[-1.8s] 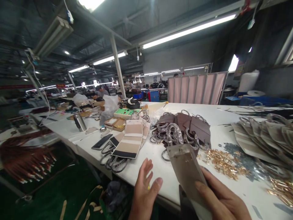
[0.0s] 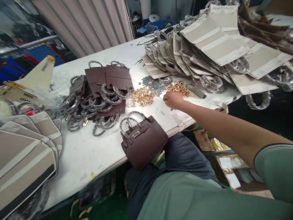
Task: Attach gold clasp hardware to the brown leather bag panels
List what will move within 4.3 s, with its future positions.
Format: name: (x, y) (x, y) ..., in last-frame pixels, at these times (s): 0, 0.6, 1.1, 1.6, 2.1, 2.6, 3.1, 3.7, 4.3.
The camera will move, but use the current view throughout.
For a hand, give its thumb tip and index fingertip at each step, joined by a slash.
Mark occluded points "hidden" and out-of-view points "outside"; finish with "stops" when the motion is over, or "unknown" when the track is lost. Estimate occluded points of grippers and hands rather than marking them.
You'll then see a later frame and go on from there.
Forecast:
brown leather handbag with straps: (145, 142) (145, 142) (148, 144) (150, 143) (152, 145) (150, 147) (149, 147) (150, 146) (150, 145)
right hand: (166, 101)/(165, 101) (173, 103)/(171, 102) (160, 129)/(156, 129) (159, 135)/(157, 135) (149, 137)/(153, 137) (129, 154)/(134, 153) (130, 152)/(129, 151) (131, 163)/(126, 160) (134, 161)/(132, 159)

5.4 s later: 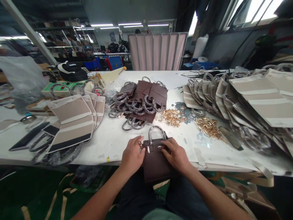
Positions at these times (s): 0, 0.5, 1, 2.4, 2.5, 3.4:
brown leather handbag with straps: (159, 161) (163, 158) (163, 157) (165, 160) stops
left hand: (144, 148)/(146, 137) (161, 150)/(158, 148) (162, 148)/(159, 145) (172, 155)/(168, 142) (171, 153)/(167, 140) (171, 145)/(171, 143)
right hand: (165, 148)/(162, 144) (182, 139)/(183, 139) (198, 128)/(198, 126) (180, 145)/(178, 145) (180, 146)/(178, 146) (179, 148)/(177, 145)

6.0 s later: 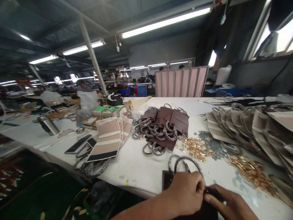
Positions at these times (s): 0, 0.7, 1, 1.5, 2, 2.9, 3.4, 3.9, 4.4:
brown leather handbag with straps: (189, 197) (190, 194) (190, 187) (187, 192) (187, 200) (187, 200) (187, 200) (187, 200) (184, 201)
small gold clasp: hidden hidden hidden (206, 157) (205, 160) (199, 182) (198, 190) (197, 194) (187, 204)
left hand: (201, 190)/(202, 190) (176, 170)/(172, 165) (178, 164)/(176, 166) (176, 170)/(170, 154) (194, 176)/(195, 178) (200, 187)/(200, 179) (198, 195)/(201, 189) (199, 199)/(202, 194) (170, 193)/(165, 172)
right hand: (204, 195)/(207, 197) (205, 184)/(206, 186) (206, 161)/(208, 162) (209, 159)/(207, 159) (207, 160)/(208, 161) (203, 187)/(207, 192) (204, 192)/(201, 196) (203, 191)/(202, 200) (188, 203)/(186, 200)

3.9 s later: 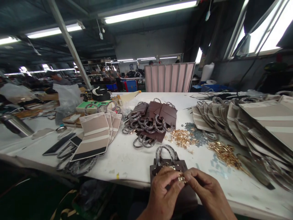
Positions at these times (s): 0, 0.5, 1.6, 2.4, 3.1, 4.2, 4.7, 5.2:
brown leather handbag with straps: (173, 186) (172, 187) (176, 182) (174, 180) (174, 181) (175, 181) (173, 179) (175, 181)
small gold clasp: (182, 178) (173, 189) (182, 165) (177, 165) (173, 167) (174, 167) (174, 165) (174, 163)
left hand: (183, 182)/(186, 178) (159, 182)/(154, 164) (165, 164)/(164, 162) (161, 160)/(170, 162) (160, 160)/(170, 163) (161, 159)/(170, 162) (163, 160)/(167, 159) (163, 160)/(171, 161)
right hand: (186, 175)/(186, 183) (175, 188)/(173, 185) (182, 168)/(179, 164) (178, 165)/(173, 163) (176, 167)/(170, 165) (176, 167)/(171, 167) (175, 165)/(172, 164) (177, 165)/(174, 165)

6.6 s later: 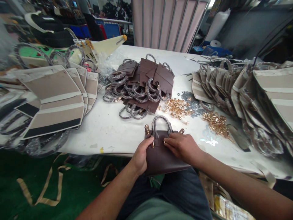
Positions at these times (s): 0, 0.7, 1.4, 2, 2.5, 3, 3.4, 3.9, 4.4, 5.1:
brown leather handbag with straps: (166, 153) (163, 151) (159, 133) stops
brown leather panel with wrapped handles: (163, 79) (163, 79) (158, 77) (154, 68) (146, 56) (136, 44) stops
brown leather panel with wrapped handles: (147, 71) (147, 71) (147, 71) (147, 71) (147, 71) (146, 62) (144, 55) (135, 47) stops
bunch of brown panels with wrapped handles: (127, 69) (127, 69) (127, 69) (127, 69) (127, 69) (127, 69) (122, 71) (122, 75) (121, 70) (123, 69)
brown leather panel with wrapped handles: hidden hidden hidden hidden hidden (131, 71) (125, 67) stops
right hand: (166, 144)/(167, 145) (164, 144)/(162, 146) (159, 99)/(156, 89) (152, 76)/(151, 72) (154, 70)/(155, 64) (145, 74)/(143, 74) (143, 61)/(142, 63) (119, 76)/(117, 64) (118, 68)/(121, 65) (121, 67)/(124, 64)

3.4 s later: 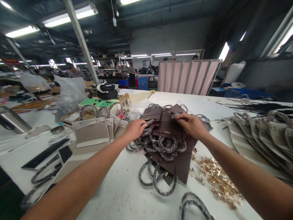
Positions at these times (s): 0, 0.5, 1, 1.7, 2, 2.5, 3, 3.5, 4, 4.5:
bunch of brown panels with wrapped handles: (151, 116) (150, 120) (150, 115) (151, 113) (151, 113) (156, 113) stops
brown leather panel with wrapped handles: (167, 129) (167, 129) (167, 129) (167, 129) (167, 129) (163, 125) (163, 121) (158, 128) (159, 119) (161, 119)
left hand: (146, 124)/(146, 125) (145, 124)/(148, 122) (142, 128)/(143, 126) (144, 126)/(146, 126) (150, 122)/(151, 120) (161, 127)/(160, 126) (152, 116)/(152, 119) (152, 114)/(151, 118) (158, 148)/(158, 146) (154, 120)/(155, 120)
right hand: (177, 118)/(175, 118) (150, 128)/(150, 116) (150, 119)/(153, 116) (153, 118)/(155, 114) (153, 118)/(157, 115) (161, 118)/(161, 115) (167, 123)/(166, 112) (158, 131)/(159, 132) (158, 121)/(161, 125) (172, 140)/(172, 138)

